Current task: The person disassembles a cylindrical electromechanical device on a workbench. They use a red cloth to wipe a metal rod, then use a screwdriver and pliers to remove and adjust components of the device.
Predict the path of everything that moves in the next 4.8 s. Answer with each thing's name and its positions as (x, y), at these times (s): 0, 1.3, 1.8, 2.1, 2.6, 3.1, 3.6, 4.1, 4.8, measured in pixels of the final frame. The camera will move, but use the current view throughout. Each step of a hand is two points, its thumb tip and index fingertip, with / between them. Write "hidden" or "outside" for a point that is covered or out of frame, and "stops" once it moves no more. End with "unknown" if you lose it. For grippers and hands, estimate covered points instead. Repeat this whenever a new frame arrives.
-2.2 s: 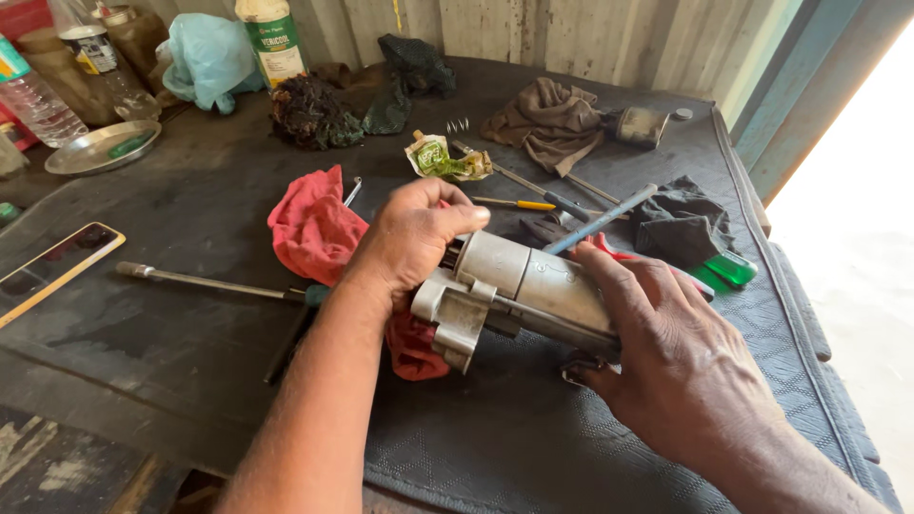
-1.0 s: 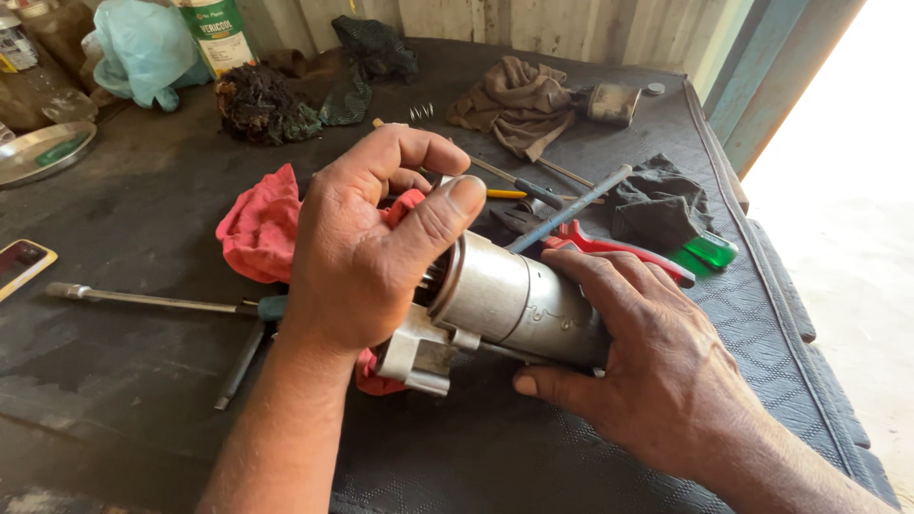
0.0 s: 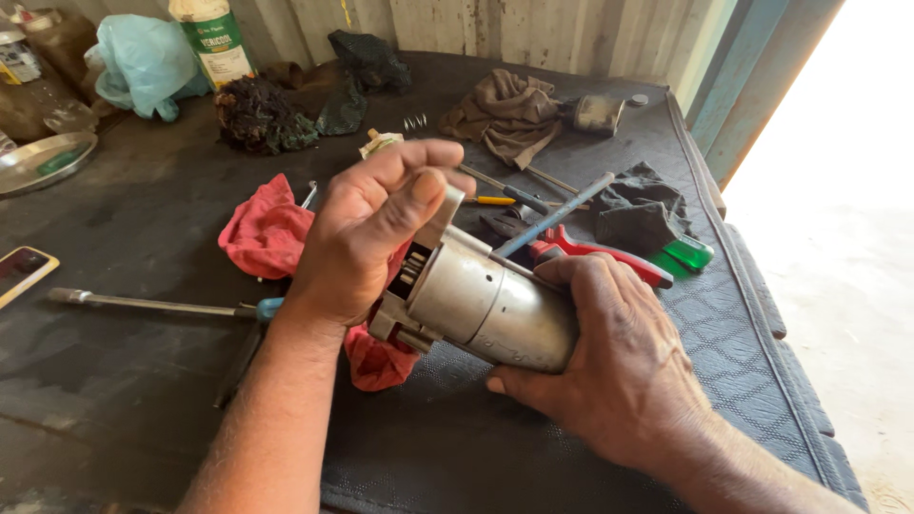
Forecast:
silver cylindrical starter motor: (474, 297) (474, 270) (458, 274) (510, 263) (485, 243) (478, 258) (432, 202) (458, 228) (471, 231)
red-handled pliers: (571, 244) (571, 244) (571, 244) (571, 244) (571, 244) (571, 244) (565, 248) (625, 294) (745, 306)
left hand: (431, 191)/(457, 166) (418, 167)/(436, 191) (459, 214)/(453, 153) (520, 356)/(550, 201) (484, 278)/(499, 201) (462, 270)/(500, 213) (452, 239)/(436, 164) (485, 254)/(463, 186) (479, 253)/(481, 191)
right hand: (503, 386)/(546, 273) (525, 359)/(561, 221) (496, 357)/(544, 228) (512, 330)/(559, 210) (543, 315)/(589, 256) (525, 327)/(545, 313) (568, 289)/(595, 265) (666, 280)/(669, 324) (743, 398)/(732, 360)

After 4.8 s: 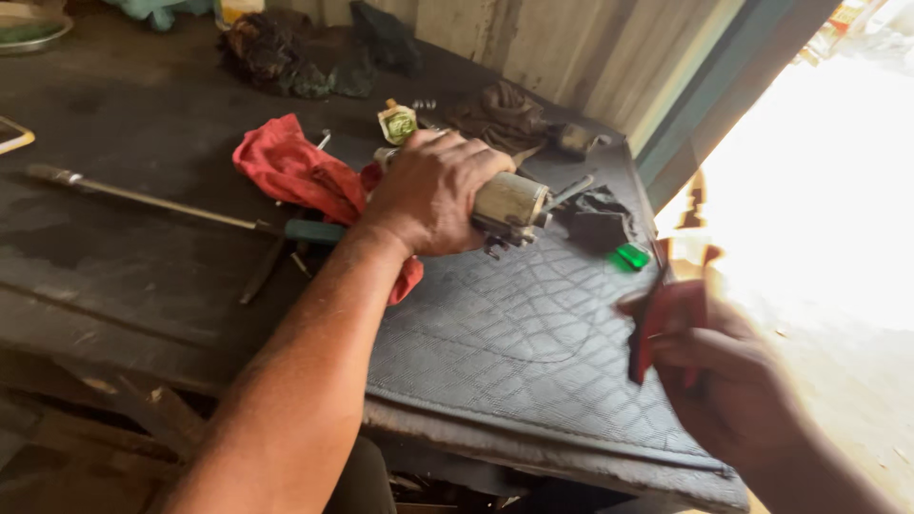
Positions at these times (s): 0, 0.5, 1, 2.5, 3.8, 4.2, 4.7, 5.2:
red-handled pliers: (683, 278) (662, 257) (660, 271) (627, 280) (617, 278) (617, 279) (602, 296) (630, 278)
right hand: (669, 341)/(666, 316) (649, 310)/(638, 297) (674, 326)/(664, 307) (637, 327)/(646, 284) (622, 323)/(643, 279) (621, 325)/(650, 289) (628, 343)/(638, 347) (650, 329)/(651, 307)

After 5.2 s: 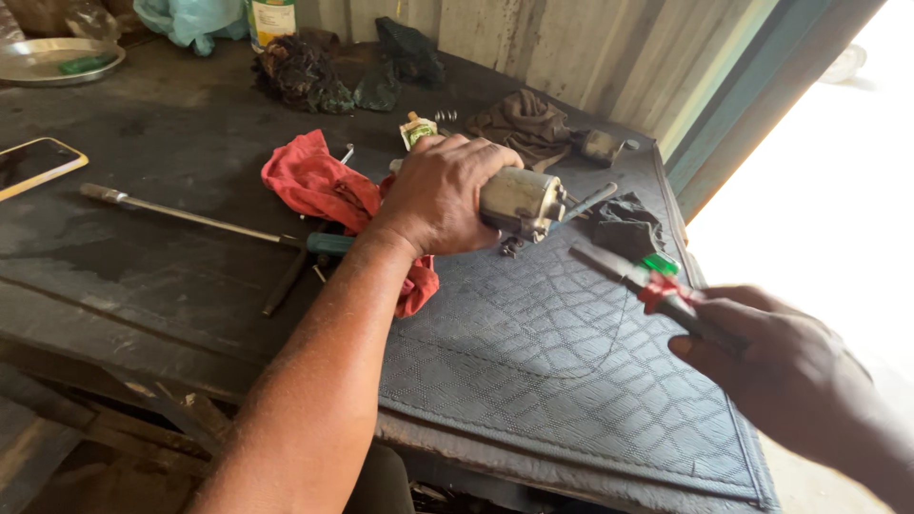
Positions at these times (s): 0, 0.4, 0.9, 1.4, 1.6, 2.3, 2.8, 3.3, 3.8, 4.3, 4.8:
red-handled pliers: (654, 291) (648, 258) (647, 248) (648, 241) (646, 243) (628, 303) (667, 261) (648, 253) (648, 244) (639, 259) (640, 317)
right hand: (677, 345)/(680, 321) (679, 318)/(681, 261) (672, 299)/(687, 257) (668, 272)/(683, 231) (674, 268)/(695, 231) (682, 322)/(677, 354) (687, 324)/(682, 272) (687, 301)/(681, 253) (684, 285)/(687, 247) (670, 316)/(681, 285) (686, 388)/(670, 356)

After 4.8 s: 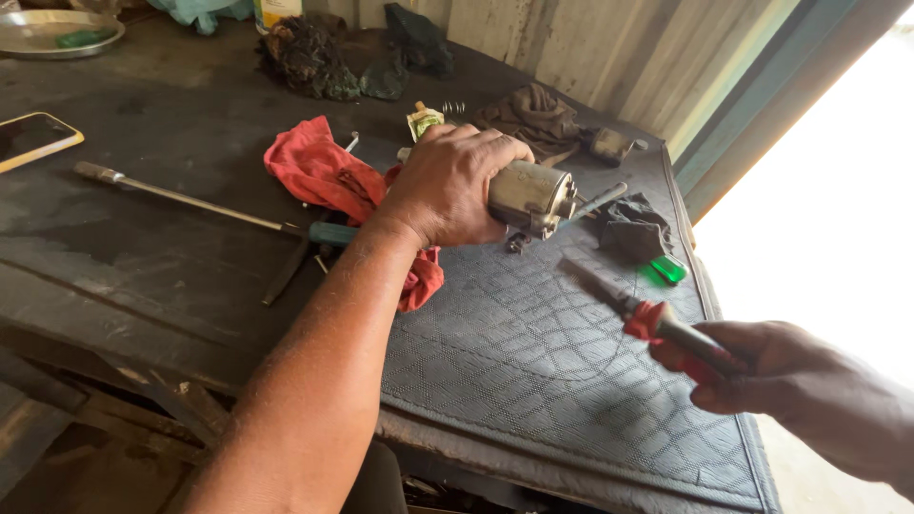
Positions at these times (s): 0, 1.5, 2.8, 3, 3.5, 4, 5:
silver cylindrical starter motor: (510, 193) (516, 212) (511, 195) (511, 195) (514, 201) (510, 195) (516, 204)
red-handled pliers: (646, 320) (632, 321) (652, 262) (650, 262) (635, 317) (658, 263) (633, 317)
left hand: (513, 224)/(526, 165) (514, 233)/(534, 181) (503, 229)/(529, 165) (502, 228)/(528, 165) (508, 226)/(531, 172) (506, 229)/(529, 167) (502, 223)/(527, 177)
right hand: (689, 394)/(673, 361) (700, 380)/(671, 366) (707, 296)/(687, 261) (682, 298)/(682, 256) (700, 387)/(656, 343) (723, 320)/(686, 270) (703, 383)/(655, 345)

